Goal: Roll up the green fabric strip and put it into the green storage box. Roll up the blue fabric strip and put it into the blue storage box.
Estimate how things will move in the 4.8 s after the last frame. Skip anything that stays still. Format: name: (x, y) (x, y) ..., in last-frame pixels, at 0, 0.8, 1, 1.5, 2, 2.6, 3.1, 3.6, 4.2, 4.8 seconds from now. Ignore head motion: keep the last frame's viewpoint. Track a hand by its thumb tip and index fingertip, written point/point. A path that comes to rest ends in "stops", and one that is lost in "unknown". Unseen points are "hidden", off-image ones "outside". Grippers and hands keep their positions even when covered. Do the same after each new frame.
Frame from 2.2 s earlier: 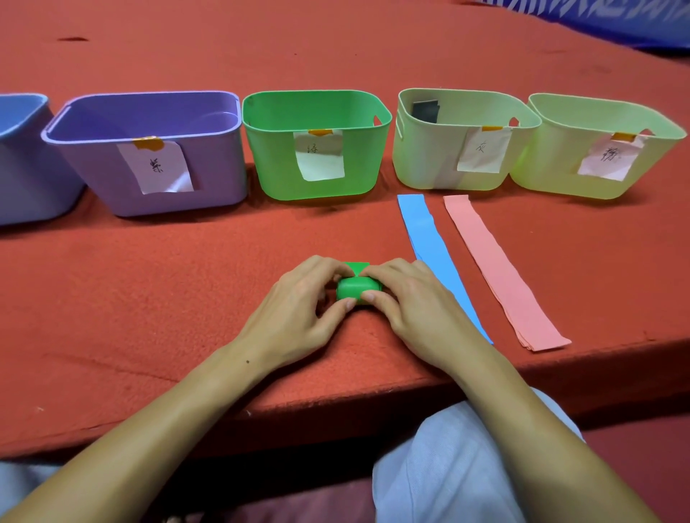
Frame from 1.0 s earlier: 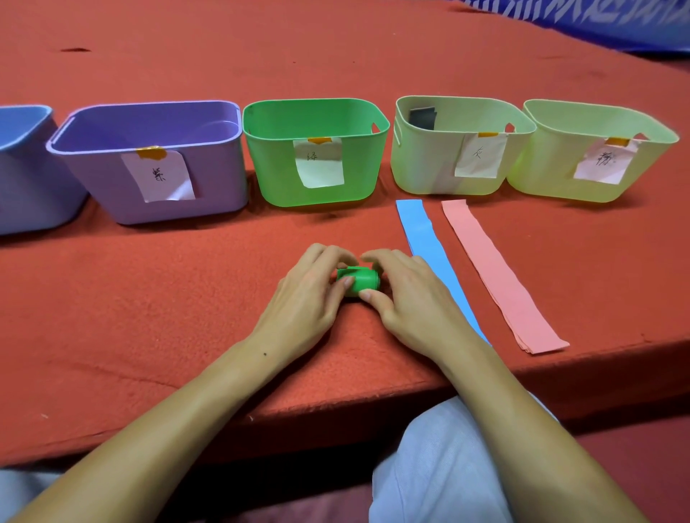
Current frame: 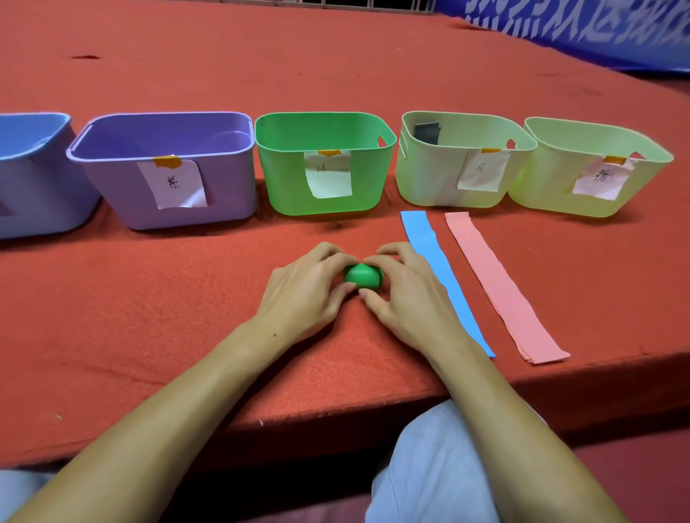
green fabric strip: (363, 276) (357, 266) (349, 263) (329, 170) (322, 122) hidden hidden hidden hidden hidden
left hand: (354, 281)/(357, 257) (342, 276)/(350, 254) (330, 274)/(336, 248) (313, 189)/(319, 154) (311, 128)/(310, 109) (328, 139)/(327, 126) (407, 261)/(410, 252) (468, 358)/(464, 341) (445, 349)/(442, 341) (436, 341)/(443, 344)
right hand: (361, 288)/(366, 260) (355, 280)/(361, 252) (346, 282)/(349, 248) (339, 184)/(337, 157) (330, 131)/(332, 112) (352, 135)/(347, 125) (444, 242)/(439, 236) (466, 325)/(461, 316) (455, 359)/(454, 352) (463, 346)/(450, 343)

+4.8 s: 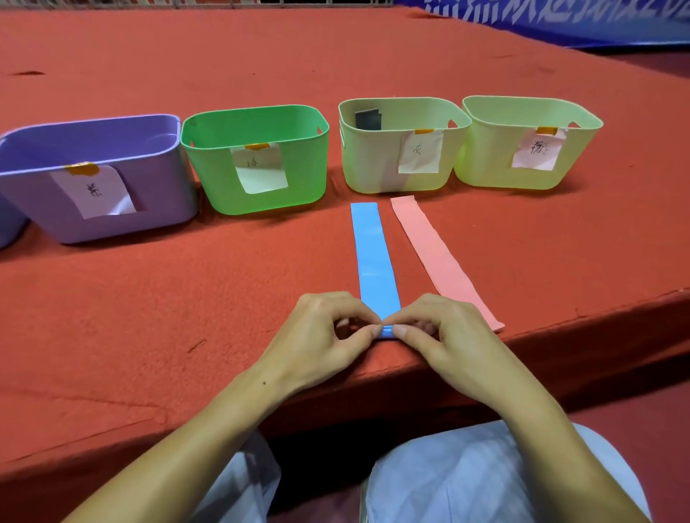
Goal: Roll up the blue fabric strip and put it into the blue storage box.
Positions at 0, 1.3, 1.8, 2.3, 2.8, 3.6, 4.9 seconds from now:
left hand: (372, 327)/(379, 329) (379, 326)/(378, 321) (380, 321)/(381, 319) (375, 312)/(372, 313) (379, 317)/(373, 312) (377, 307)/(377, 306) (377, 308)/(373, 301)
right hand: (398, 329)/(384, 327) (394, 316)/(388, 320) (393, 330)/(391, 321) (392, 316)/(392, 319) (396, 313)/(393, 318) (391, 324)/(390, 312) (391, 302)/(390, 304)

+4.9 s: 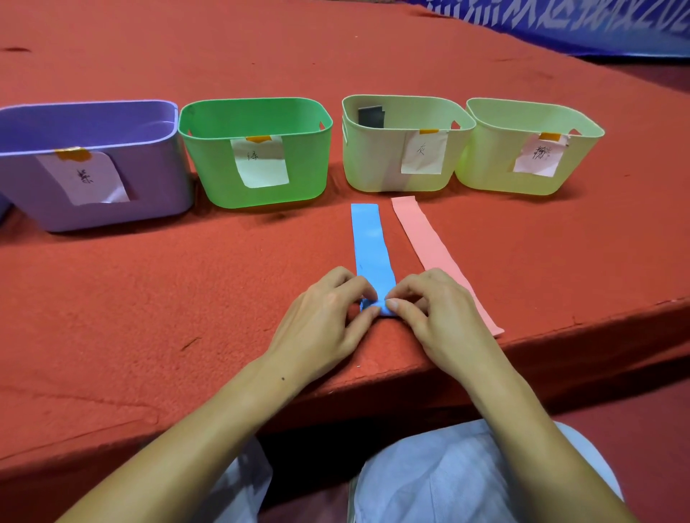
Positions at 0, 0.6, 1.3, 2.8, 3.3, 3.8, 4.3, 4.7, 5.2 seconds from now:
left hand: (378, 309)/(374, 301) (375, 301)/(374, 291) (373, 305)/(378, 300) (376, 301)/(373, 285) (372, 289)/(372, 279) (378, 304)/(373, 291) (379, 304)/(375, 287) (378, 293)/(372, 277) (375, 295)/(371, 276)
right hand: (391, 303)/(390, 305) (387, 310)/(385, 291) (392, 309)/(385, 301) (390, 304)/(388, 290) (387, 302)/(386, 284) (389, 300)/(386, 290) (390, 299)/(391, 291) (383, 304)/(384, 281) (385, 293)/(387, 276)

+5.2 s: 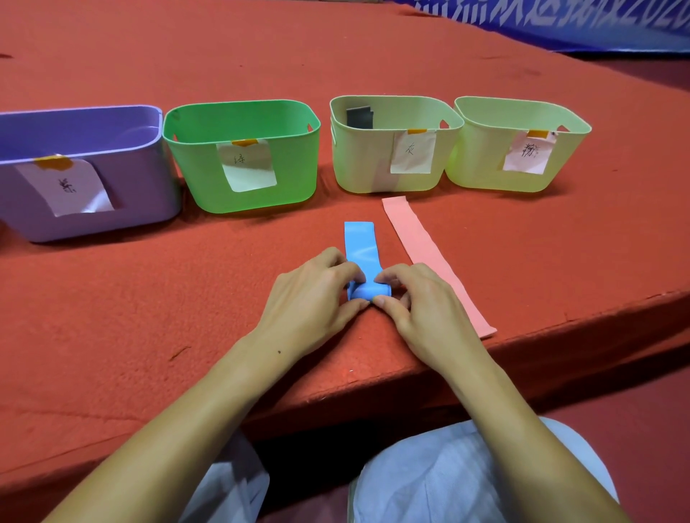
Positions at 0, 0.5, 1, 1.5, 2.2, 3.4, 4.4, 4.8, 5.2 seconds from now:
blue fabric strip: (367, 269) (368, 268) (362, 281) (360, 279) (356, 280) (351, 268) (352, 267) (352, 277) (350, 271)
left hand: (367, 298)/(362, 278) (368, 295)/(359, 275) (368, 306)/(357, 292) (362, 311)/(355, 286) (347, 273)/(346, 265) (340, 241)/(337, 234) (353, 289)/(339, 269) (350, 296)/(345, 269) (348, 287)/(343, 255)
right hand: (377, 296)/(379, 279) (379, 295)/(377, 275) (377, 312)/(372, 294) (377, 297)/(368, 289) (356, 302)/(362, 279) (361, 283)/(358, 266) (360, 283)/(357, 256) (364, 284)/(357, 270) (362, 274)/(355, 261)

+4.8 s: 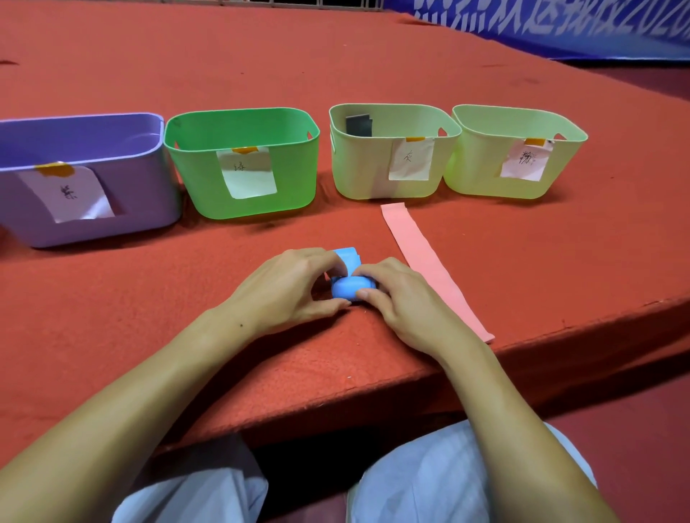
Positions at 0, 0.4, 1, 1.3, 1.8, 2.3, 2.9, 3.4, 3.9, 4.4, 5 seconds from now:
blue fabric strip: (350, 284) (348, 278) (354, 272) (352, 269) (350, 259) (347, 255) (347, 250) (349, 245) (345, 242) (276, 231) outside
left hand: (347, 303)/(343, 276) (346, 293)/(341, 262) (344, 271)/(346, 255) (346, 284)/(346, 256) (344, 262)/(345, 243) (345, 265)/(345, 241) (341, 251)/(342, 234) (340, 241)/(342, 229) (338, 251)/(342, 225) (263, 243)/(266, 213) outside
right hand: (362, 291)/(355, 277) (360, 281)/(353, 267) (357, 285)/(352, 259) (358, 279)/(355, 251) (356, 271)/(354, 243) (357, 260)/(354, 240) (348, 264)/(349, 237) (353, 250)/(352, 232) (343, 256)/(347, 233) (276, 251)/(279, 222) outside

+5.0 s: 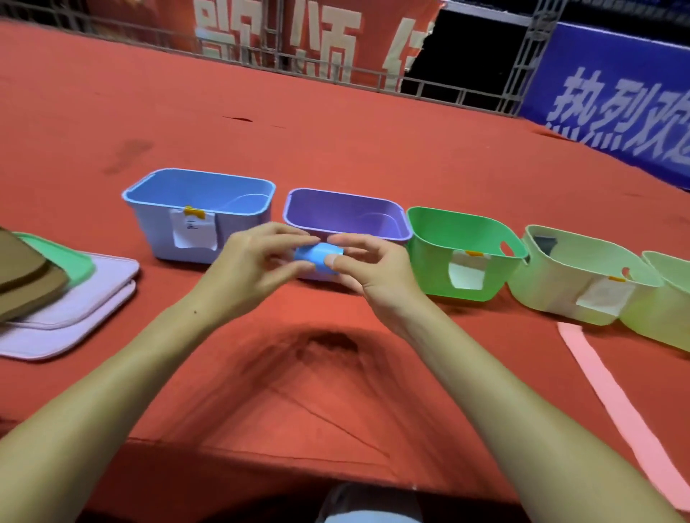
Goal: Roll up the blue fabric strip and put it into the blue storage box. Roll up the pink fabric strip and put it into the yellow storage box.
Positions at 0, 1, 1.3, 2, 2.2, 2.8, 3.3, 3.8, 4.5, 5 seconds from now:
pink fabric strip: (615, 401) (615, 401) (615, 401) (615, 401) (615, 401) (616, 399) (618, 400) (604, 411) stops
left hand: (308, 264)/(315, 239) (258, 209)/(256, 192) (357, 243)/(360, 236) (662, 474)/(651, 452) (683, 506)/(672, 470) (677, 486)/(670, 479) (687, 485)/(675, 473) (618, 478)/(610, 471) (620, 484)/(615, 475) (612, 468)/(611, 464)
right hand: (329, 265)/(331, 247) (270, 207)/(269, 202) (384, 249)/(379, 242) (656, 439)/(653, 437) (672, 461)/(669, 459) outside/(687, 482) (682, 499)/(682, 478) (631, 488)/(631, 491) (621, 481)/(621, 484) (625, 482)/(621, 483)

